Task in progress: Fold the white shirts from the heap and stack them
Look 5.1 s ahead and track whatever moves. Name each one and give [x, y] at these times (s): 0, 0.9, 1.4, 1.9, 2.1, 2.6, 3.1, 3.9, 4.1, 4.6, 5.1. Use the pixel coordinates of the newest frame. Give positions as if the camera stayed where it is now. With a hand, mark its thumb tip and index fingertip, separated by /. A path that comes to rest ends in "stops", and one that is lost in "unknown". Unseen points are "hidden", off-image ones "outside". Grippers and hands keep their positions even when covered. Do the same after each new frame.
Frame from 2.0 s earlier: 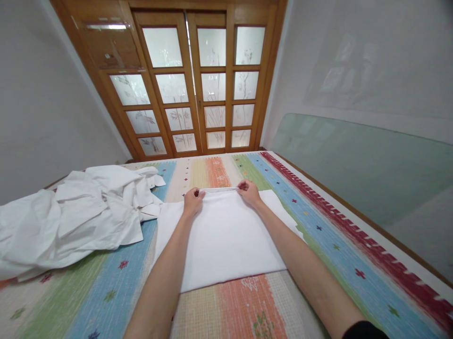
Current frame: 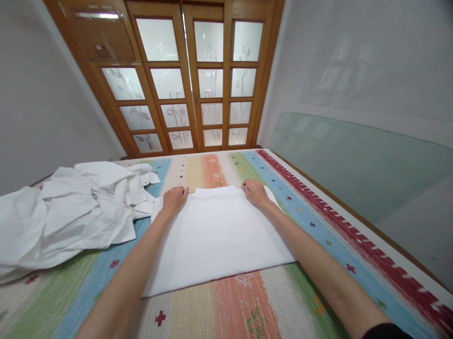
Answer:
folded white shirt: [219, 234] [219, 232] [219, 230] [219, 230] [219, 230] [219, 230] [219, 230] [219, 228] [221, 225] [254, 213] [273, 204]
left hand: [187, 189]/[183, 196] [187, 188]/[183, 195] [185, 190]/[184, 190] [208, 224]/[204, 210] [194, 228]/[191, 213] [209, 253]/[207, 231] [230, 281]/[238, 255] [243, 277]/[246, 273] [245, 276]/[246, 272] [238, 232]/[236, 231] [265, 229]/[259, 223]
right hand: [243, 187]/[242, 187] [246, 186]/[246, 187] [244, 188]/[242, 184] [220, 215]/[214, 203] [234, 210]/[230, 199] [228, 203]/[228, 191] [208, 198]/[209, 192] [222, 195]/[216, 187] [226, 193]/[221, 186] [266, 186]/[264, 180] unknown

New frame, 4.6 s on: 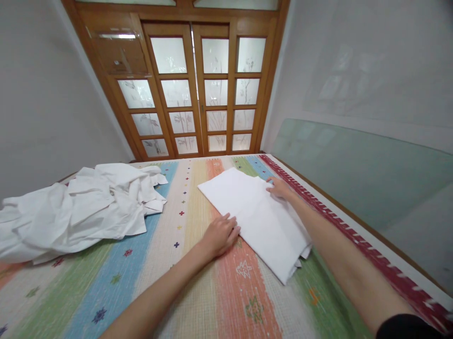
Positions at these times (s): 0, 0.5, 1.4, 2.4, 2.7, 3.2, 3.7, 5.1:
folded white shirt: [255, 213] [273, 204] [277, 198] [281, 189] [277, 181] [277, 183] [249, 185] [249, 185]
left hand: [239, 229]/[238, 229] [265, 227]/[260, 222] [280, 256]/[281, 241] [284, 234]/[281, 216] [278, 219]/[276, 208] [274, 223]/[275, 221] [250, 242]/[257, 237] unknown

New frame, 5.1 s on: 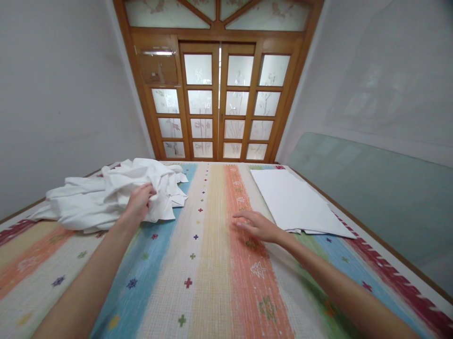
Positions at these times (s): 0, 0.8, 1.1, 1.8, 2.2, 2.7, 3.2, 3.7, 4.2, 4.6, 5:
white collared shirt: hidden [187, 189] [224, 176] [243, 188] [243, 184] [239, 184] [232, 189] [227, 205] [231, 200] [232, 213] [232, 214]
right hand: [237, 223]/[232, 220] [233, 199]/[235, 193] [285, 167]/[291, 162] [309, 202]/[311, 197] [232, 201]/[234, 191] [239, 189]/[237, 191] [244, 187]/[243, 191] [217, 186]/[220, 193] [287, 161]/[279, 169] [291, 195]/[292, 191] [243, 202]/[245, 201]

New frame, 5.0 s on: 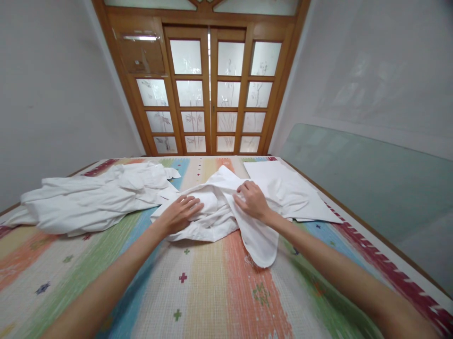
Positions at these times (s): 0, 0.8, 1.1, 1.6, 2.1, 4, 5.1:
white collared shirt: [225, 207] [200, 201] [204, 204] [208, 206] [212, 208] [199, 243] [210, 235]
left hand: [191, 215]/[203, 208] [135, 173]/[136, 177] [147, 181]/[144, 181] [164, 188]/[155, 180] [184, 227]/[180, 224] unknown
right hand: [236, 195]/[238, 194] [266, 181]/[263, 180] [269, 182]/[263, 180] [237, 195]/[232, 188] [213, 196]/[216, 189] [204, 193]/[204, 183] [292, 147]/[287, 147]

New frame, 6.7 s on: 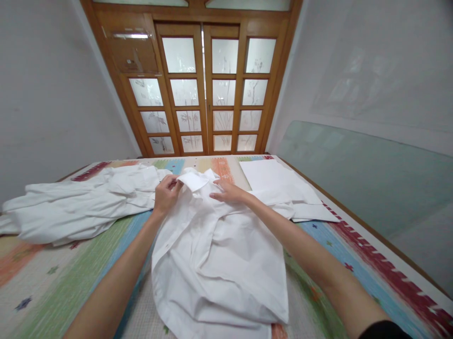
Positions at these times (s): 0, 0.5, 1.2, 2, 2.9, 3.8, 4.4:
white collared shirt: [216, 243] [217, 241] [230, 226] [192, 178] [202, 214] [204, 209] [204, 210]
left hand: [183, 179]/[184, 181] [168, 174]/[169, 172] [190, 208]/[190, 206] [94, 124]/[96, 122] [192, 203]/[192, 203] [203, 201]/[198, 196] [198, 200]/[197, 194]
right hand: [210, 196]/[211, 185] [211, 175]/[216, 181] [254, 150]/[264, 159] [265, 138]/[271, 152] [246, 191]/[238, 188] [217, 205]/[219, 201] [217, 224]/[215, 222]

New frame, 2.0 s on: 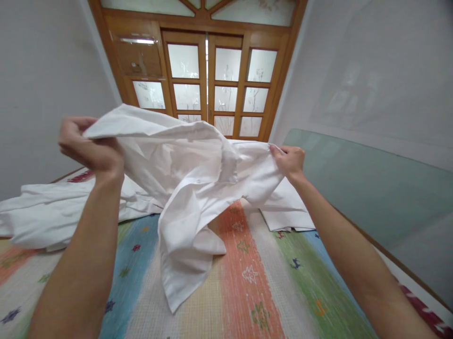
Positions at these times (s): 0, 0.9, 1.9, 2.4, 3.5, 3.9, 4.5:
white collared shirt: [197, 184] [205, 220] [206, 215] [206, 216] [214, 200] [214, 198] [211, 197]
left hand: [103, 127]/[104, 125] [196, 209]/[195, 209] [205, 207]/[200, 201] [200, 205]/[199, 199] [215, 247]/[211, 212] [210, 225]/[215, 216] [203, 206]/[208, 199]
right hand: [270, 146]/[276, 159] [249, 198]/[240, 195] [219, 211]/[222, 207] [219, 231]/[217, 229] [238, 195]/[236, 186] [237, 227]/[231, 215] [241, 216]/[244, 227]

